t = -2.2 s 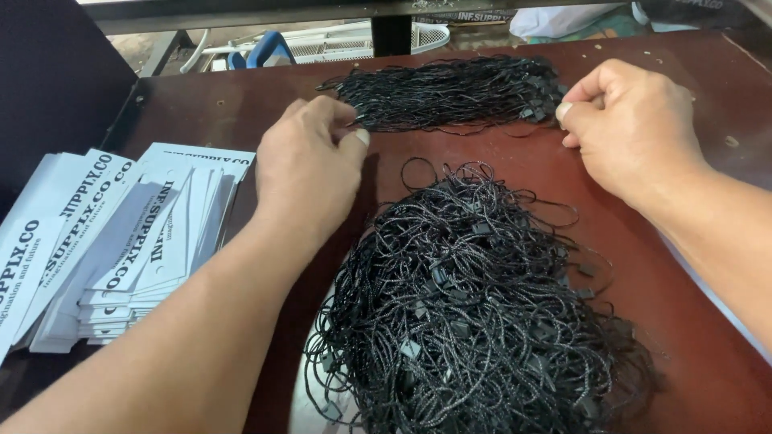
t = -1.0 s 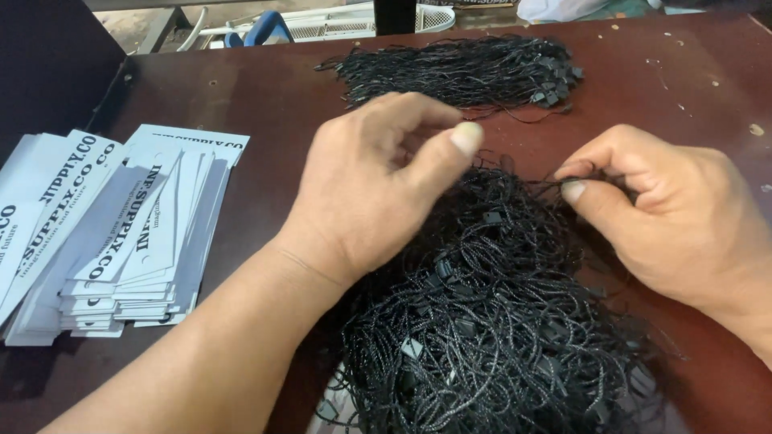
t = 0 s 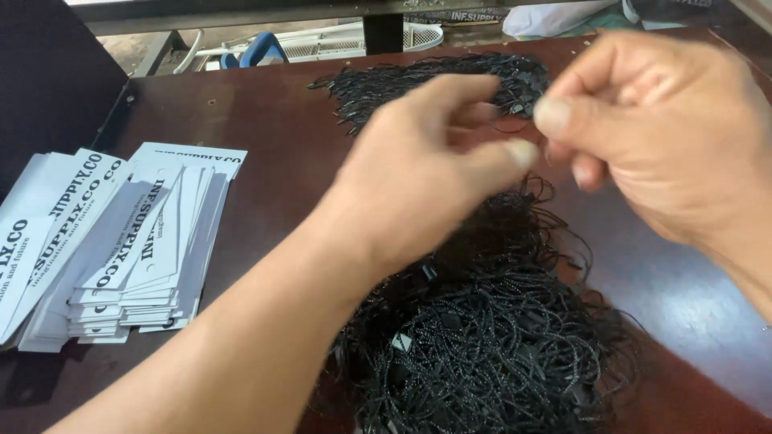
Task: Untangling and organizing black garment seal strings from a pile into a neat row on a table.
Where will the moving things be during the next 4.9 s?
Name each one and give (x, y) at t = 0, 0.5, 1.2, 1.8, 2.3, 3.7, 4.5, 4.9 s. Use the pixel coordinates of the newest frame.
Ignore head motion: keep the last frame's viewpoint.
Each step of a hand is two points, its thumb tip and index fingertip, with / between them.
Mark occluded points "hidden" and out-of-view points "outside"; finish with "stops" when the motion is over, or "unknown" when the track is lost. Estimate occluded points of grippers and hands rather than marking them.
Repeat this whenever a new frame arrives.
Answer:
black seal string: (525, 137) (544, 151) (614, 91) (560, 100) (549, 139) (465, 129) (465, 97) (457, 124)
left hand: (529, 151)/(499, 83) (519, 172)/(499, 187) (625, 100)/(560, 69) (520, 96)/(505, 113) (450, 183)/(467, 186) (353, 139)/(352, 167) (366, 98)/(365, 106) (352, 128)/(358, 135)
right hand: (532, 107)/(554, 111) (591, 97)/(595, 102) (599, 40)/(605, 42) (612, 90)/(613, 100) (657, 83)/(653, 82) (574, 105)/(576, 114) (569, 84)/(560, 81) (556, 110)/(554, 115)

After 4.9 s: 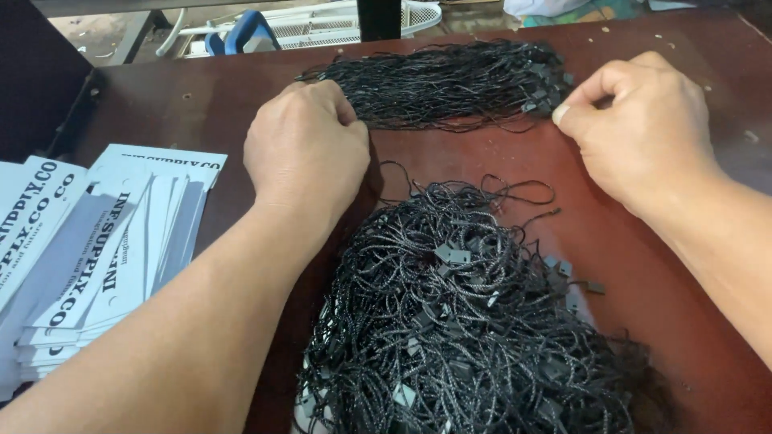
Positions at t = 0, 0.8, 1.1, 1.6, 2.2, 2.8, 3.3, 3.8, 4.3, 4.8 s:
black seal string: hidden hidden hidden (486, 200) (500, 195) (522, 189) (519, 185) (537, 190) (530, 190) (546, 164)
left hand: (345, 130)/(351, 138) (396, 179)/(391, 187) (429, 201)/(409, 193) (414, 199)/(412, 197) (405, 190)/(421, 189) (503, 181)/(509, 167) (510, 204)/(500, 191) (513, 198)/(501, 177) (509, 197)/(492, 185) (533, 162)/(499, 96)
right hand: (572, 110)/(569, 115) (510, 214)/(490, 190) (516, 204)/(491, 182) (497, 205)/(507, 210) (519, 208)/(514, 200) (528, 194)/(506, 190) (529, 167)/(551, 166) (566, 173)/(558, 177) (562, 175)/(543, 169) (567, 129)/(563, 140)

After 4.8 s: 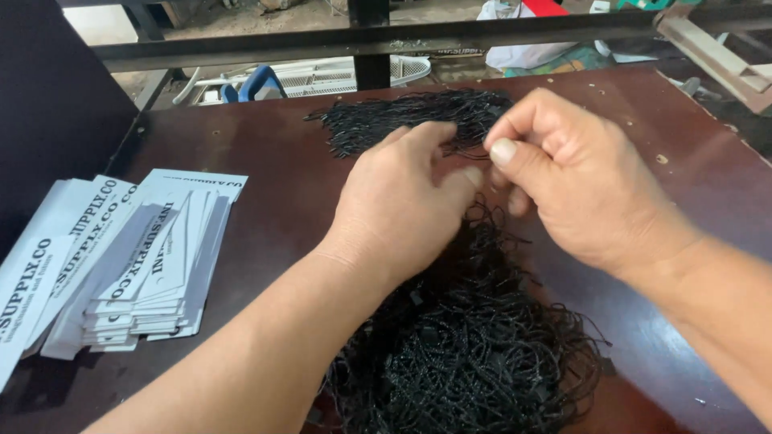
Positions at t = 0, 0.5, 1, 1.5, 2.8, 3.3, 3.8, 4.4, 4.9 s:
black seal string: (485, 175) (501, 136) (495, 160) (436, 157) (433, 148) (439, 145) hidden hidden hidden
black seal string: hidden hidden hidden hidden hidden hidden (464, 219) (468, 208) (493, 213)
left hand: (470, 171)/(451, 128) (435, 146)/(439, 170) (432, 184)/(433, 188) (341, 160)/(345, 172) (335, 153)/(341, 159) (340, 150)/(342, 150) (339, 156)/(344, 159) (347, 166)/(352, 174) (350, 163)/(354, 174)
right hand: (497, 150)/(494, 157) (569, 109)/(577, 95) (568, 136)/(567, 123) (537, 151)/(523, 156) (521, 136)/(517, 138) (543, 123)/(528, 128) (480, 219)/(458, 214) (483, 209)/(487, 219) (504, 206)/(489, 185)

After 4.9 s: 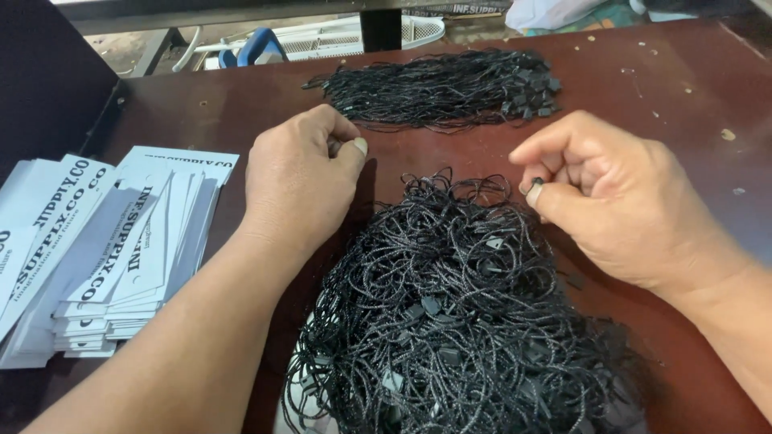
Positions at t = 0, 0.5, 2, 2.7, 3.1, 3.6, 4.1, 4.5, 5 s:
black seal string: (521, 203) (519, 192) (450, 123) hidden hidden hidden hidden hidden hidden
black seal string: hidden hidden hidden hidden hidden (469, 203) (478, 193) (502, 179) (497, 186)
left hand: (353, 142)/(357, 154) (410, 128)/(410, 102) (348, 123)/(346, 130) (335, 122)/(328, 117) (344, 133)/(341, 134) (344, 130)/(343, 138) (344, 131)/(346, 140) (344, 131)/(346, 141) (365, 131)/(372, 132)
right hand: (535, 195)/(518, 169) (536, 159)/(507, 151) (545, 109)/(552, 111) (540, 133)/(525, 124) (504, 190)/(470, 175) (491, 205)/(454, 199) (498, 186)/(494, 185) (529, 165)/(538, 170) (523, 174)/(513, 175)

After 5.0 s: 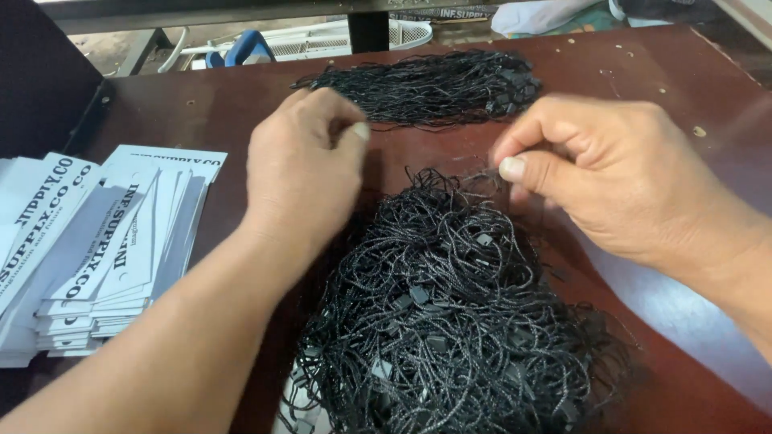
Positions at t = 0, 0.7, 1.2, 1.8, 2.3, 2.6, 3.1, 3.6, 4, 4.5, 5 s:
black seal string: (485, 178) (498, 144) (482, 150) (501, 150) (503, 167) (507, 157) (492, 180) (516, 132) (471, 126) (432, 125) (437, 116)
left hand: (356, 126)/(363, 127) (476, 138)/(468, 169) (475, 110)/(465, 156) (475, 135)/(482, 165) (509, 154)/(499, 178) (512, 171)/(501, 189) (476, 148)/(486, 180) (522, 163)/(518, 189) (371, 121)/(387, 141) (334, 123)/(327, 132) (349, 114)/(331, 118)
right hand: (509, 167)/(500, 168) (510, 121)/(507, 144) (502, 142)/(499, 159) (533, 134)/(517, 115) (512, 141)/(519, 145) (511, 136)/(523, 152) (485, 148)/(500, 141) (517, 87)/(528, 98) (577, 129)/(571, 133) (526, 116)/(541, 127) (524, 100)/(540, 113)

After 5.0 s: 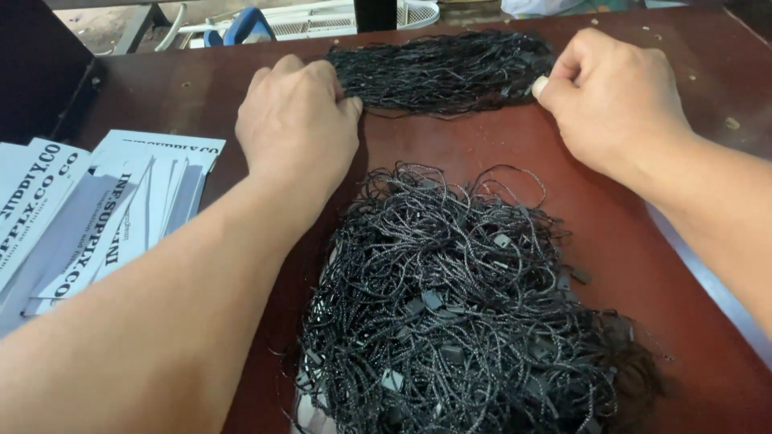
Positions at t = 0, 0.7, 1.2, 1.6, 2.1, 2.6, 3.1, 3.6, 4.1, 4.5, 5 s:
black seal string: hidden (502, 187) (524, 166) (547, 146) (547, 106) (489, 111) (448, 135) (445, 106) hidden hidden hidden
black seal string: hidden hidden hidden hidden hidden hidden hidden hidden hidden (493, 197) (521, 177)
left hand: (354, 98)/(334, 102) (476, 128)/(477, 136) (444, 201)/(455, 199) (555, 132)/(502, 68) (596, 122)/(577, 97) (397, 122)/(402, 137) (339, 130)/(343, 146) (344, 103)/(340, 111) (330, 113)/(320, 113) (333, 119)/(331, 132) (341, 118)/(344, 123)
right hand: (543, 82)/(561, 97) (519, 200)/(505, 208) (554, 138)/(543, 124) (537, 109)/(553, 90) (536, 67)/(551, 58) (592, 98)/(584, 78) (557, 124)/(553, 131) (535, 91)/(551, 104) (550, 108)/(542, 104) (519, 213)/(506, 212) (551, 167)/(517, 161)

